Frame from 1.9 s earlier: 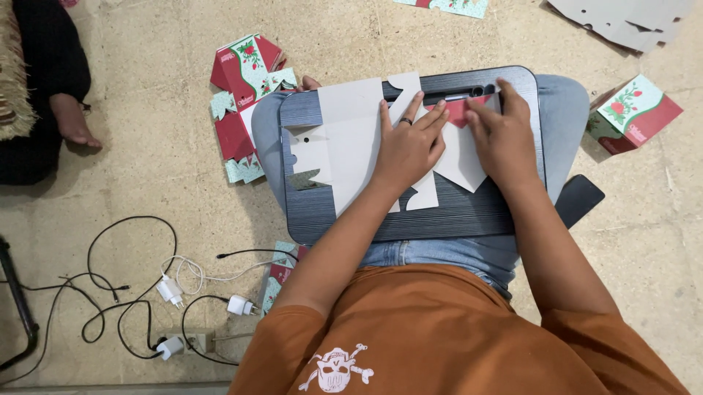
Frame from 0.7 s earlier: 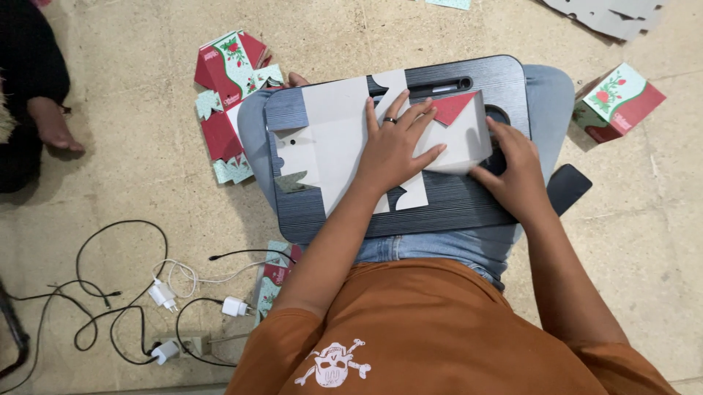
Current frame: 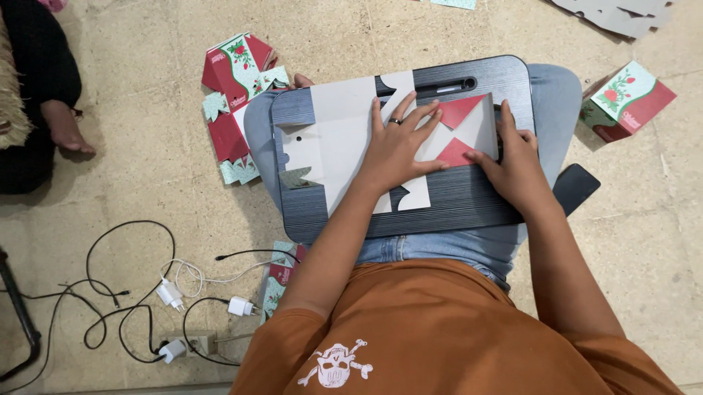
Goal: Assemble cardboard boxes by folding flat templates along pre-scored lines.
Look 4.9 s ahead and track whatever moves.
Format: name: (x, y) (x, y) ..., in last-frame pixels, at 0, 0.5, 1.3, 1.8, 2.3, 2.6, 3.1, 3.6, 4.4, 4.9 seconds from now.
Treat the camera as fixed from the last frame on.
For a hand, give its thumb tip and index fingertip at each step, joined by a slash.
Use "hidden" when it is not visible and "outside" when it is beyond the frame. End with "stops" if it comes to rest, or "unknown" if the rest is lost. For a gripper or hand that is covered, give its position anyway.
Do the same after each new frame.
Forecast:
red and mint floral cardboard box template with grey inside: (386, 140) (384, 142) (383, 141) (408, 132) (402, 130) (404, 136) (398, 139) (394, 141) (395, 146) (398, 146)
left hand: (451, 167)/(441, 115) (452, 164)/(441, 113) (452, 162)/(440, 113) (423, 108)/(417, 72) (426, 84)/(417, 34) (422, 118)/(432, 119) (420, 132)/(422, 122) (415, 136)/(398, 89) (408, 141)/(411, 121) (409, 142)/(409, 120)
right hand: (469, 156)/(509, 106) (460, 154)/(491, 111) (461, 148)/(483, 116) (514, 121)/(516, 93) (462, 153)/(462, 137) (464, 149)/(460, 142) (446, 134)/(443, 119) (433, 126)/(422, 110) stops

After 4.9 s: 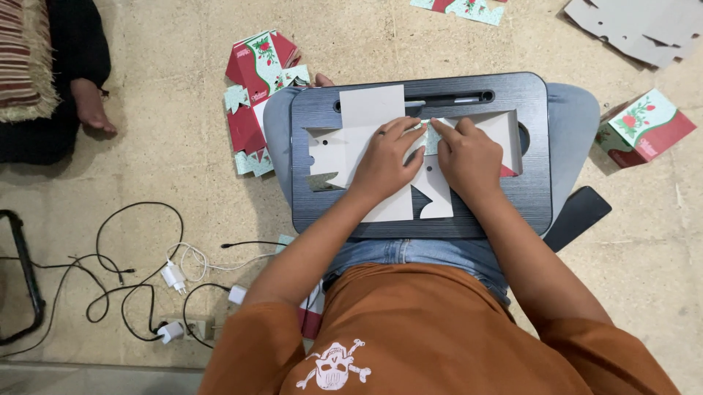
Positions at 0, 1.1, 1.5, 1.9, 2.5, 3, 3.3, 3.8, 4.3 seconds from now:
red and mint floral cardboard box template with grey inside: (412, 153) (415, 155) (415, 153) (415, 151) (414, 152) (414, 155) (415, 154) (444, 151) (458, 144)
left hand: (424, 150)/(426, 128) (433, 150)/(429, 130) (432, 160)/(429, 128) (427, 154)/(427, 127) (427, 154)/(427, 130) (426, 156)/(427, 131) (426, 153)/(431, 130) (368, 126)/(375, 118) (391, 141)/(381, 118)
right hand: (450, 138)/(436, 123) (441, 171)/(457, 161) (436, 178)/(456, 157) (419, 180)/(454, 156) (428, 181)/(456, 152) (442, 181)/(458, 144) (442, 178)/(457, 144) (474, 172)/(484, 146) (491, 158)/(486, 145)

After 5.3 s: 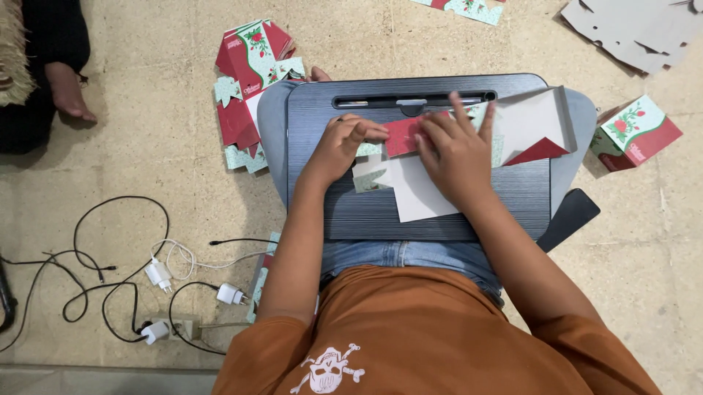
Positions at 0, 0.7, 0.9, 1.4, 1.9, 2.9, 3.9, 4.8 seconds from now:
left hand: (365, 119)/(389, 135) (390, 148)/(400, 134) (393, 144)/(404, 132) (389, 165)/(388, 137) (394, 154)/(389, 129) (399, 151)/(400, 123) (402, 150)/(403, 123) (398, 154)/(400, 132)
right hand: (417, 136)/(418, 125) (414, 149)/(405, 127) (416, 148)/(409, 128) (415, 149)/(410, 129) (414, 147)/(411, 132) (420, 139)/(421, 123) (456, 208)/(460, 177) (446, 168)/(461, 153)

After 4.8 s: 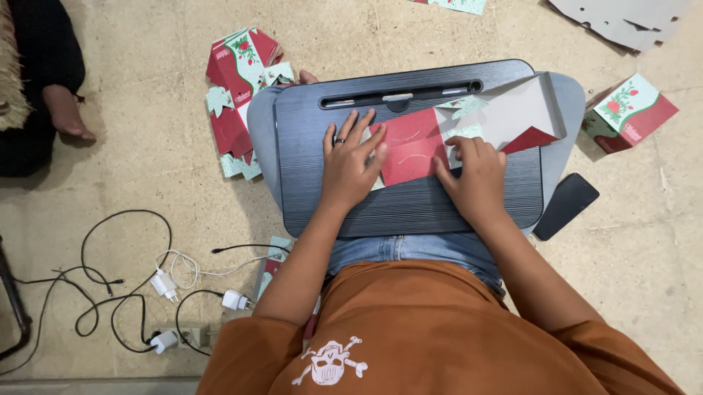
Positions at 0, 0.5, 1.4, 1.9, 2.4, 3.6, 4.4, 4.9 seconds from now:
red and mint floral cardboard box template with grey inside: (448, 136) (447, 134) (447, 136) (446, 132) (442, 135) (411, 122) (343, 156) (357, 176)
left hand: (385, 152)/(386, 129) (408, 178)/(388, 127) (404, 178)/(389, 125) (404, 178)/(382, 121) (392, 180)/(379, 124) (379, 177)/(381, 160) (431, 164)/(437, 150) (450, 176)/(453, 161)
right hand: (435, 162)/(448, 146) (417, 177)/(444, 152) (437, 167)/(443, 156) (413, 174)/(439, 157) (432, 167)/(438, 159) (405, 233)/(405, 176) (457, 69)/(441, 75) (432, 102)/(427, 95)

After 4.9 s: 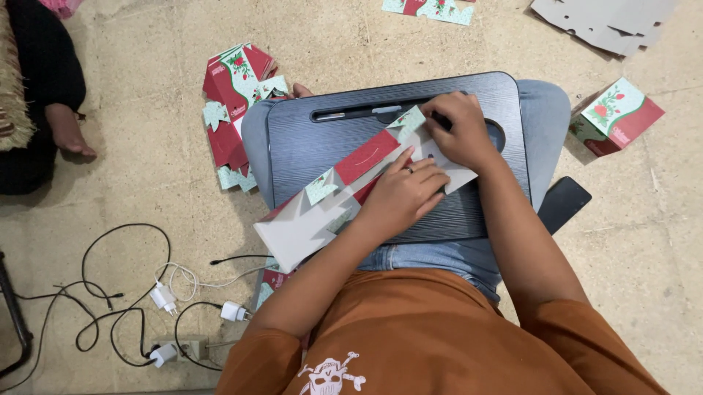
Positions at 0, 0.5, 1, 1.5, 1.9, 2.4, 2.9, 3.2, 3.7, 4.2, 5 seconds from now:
red and mint floral cardboard box template with grey inside: (354, 195) (355, 185) (353, 173) (352, 170) (348, 175) (346, 173) (347, 166) (351, 160) (339, 157) stops
left hand: (446, 194)/(448, 179) (390, 189)/(398, 175) (398, 195)/(381, 134) (345, 147)/(360, 132) (356, 202)/(363, 178) (341, 211)/(335, 168) (360, 200)/(347, 142) (383, 158)/(367, 125) (396, 148)/(387, 107) (393, 143)/(383, 114) (393, 150)/(392, 122)
right hand: (426, 121)/(421, 114) (432, 112)/(412, 104) (421, 122)/(414, 99) (418, 125)/(415, 99) (416, 128)/(413, 100) (412, 127)/(410, 101) (424, 123)/(420, 95) (432, 125)/(427, 90) (395, 142)/(388, 111) (399, 132)/(379, 118) (411, 115)/(415, 113)

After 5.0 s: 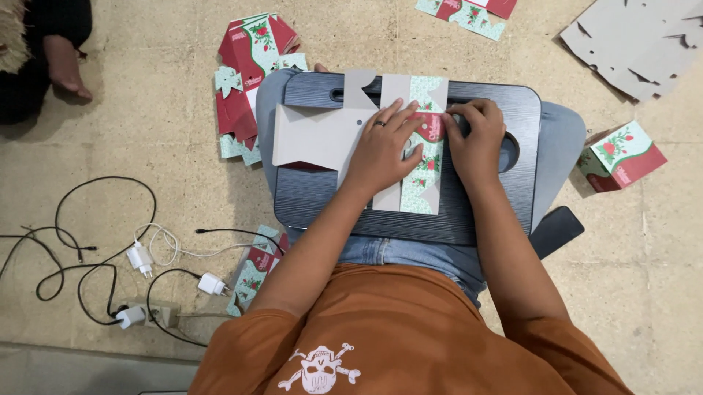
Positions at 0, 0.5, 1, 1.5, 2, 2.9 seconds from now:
right hand: (446, 116)/(450, 114) (448, 117)/(458, 119) (445, 169)/(454, 170) (449, 131)/(457, 131) (450, 163)/(462, 165) (450, 144)/(479, 127)

